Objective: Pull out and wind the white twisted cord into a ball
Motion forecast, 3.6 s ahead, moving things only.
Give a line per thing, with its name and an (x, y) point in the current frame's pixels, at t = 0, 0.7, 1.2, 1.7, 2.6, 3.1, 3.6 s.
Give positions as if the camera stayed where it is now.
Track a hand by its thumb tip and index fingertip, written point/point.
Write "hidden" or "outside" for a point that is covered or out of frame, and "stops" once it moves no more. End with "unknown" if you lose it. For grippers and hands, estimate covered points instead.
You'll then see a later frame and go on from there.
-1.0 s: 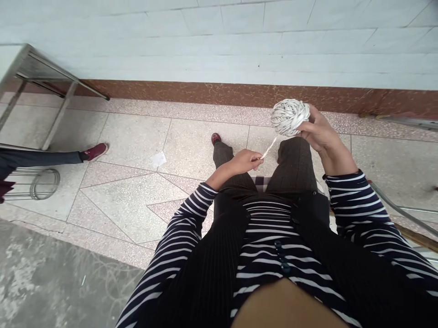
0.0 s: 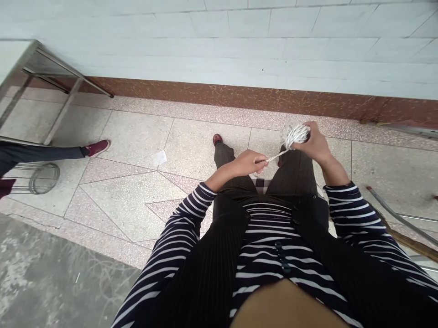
ball of white twisted cord: (296, 137) (285, 144) (311, 123) (278, 157) (273, 163) (295, 122) (269, 178)
left hand: (267, 164)/(259, 173) (272, 164)/(267, 171) (264, 159)/(261, 165) (265, 161)/(256, 171) (261, 153)/(256, 159) (267, 167)/(266, 174) (266, 159)/(259, 167)
right hand: (287, 147)/(295, 128) (290, 153)/(283, 128) (311, 145)/(312, 105) unknown

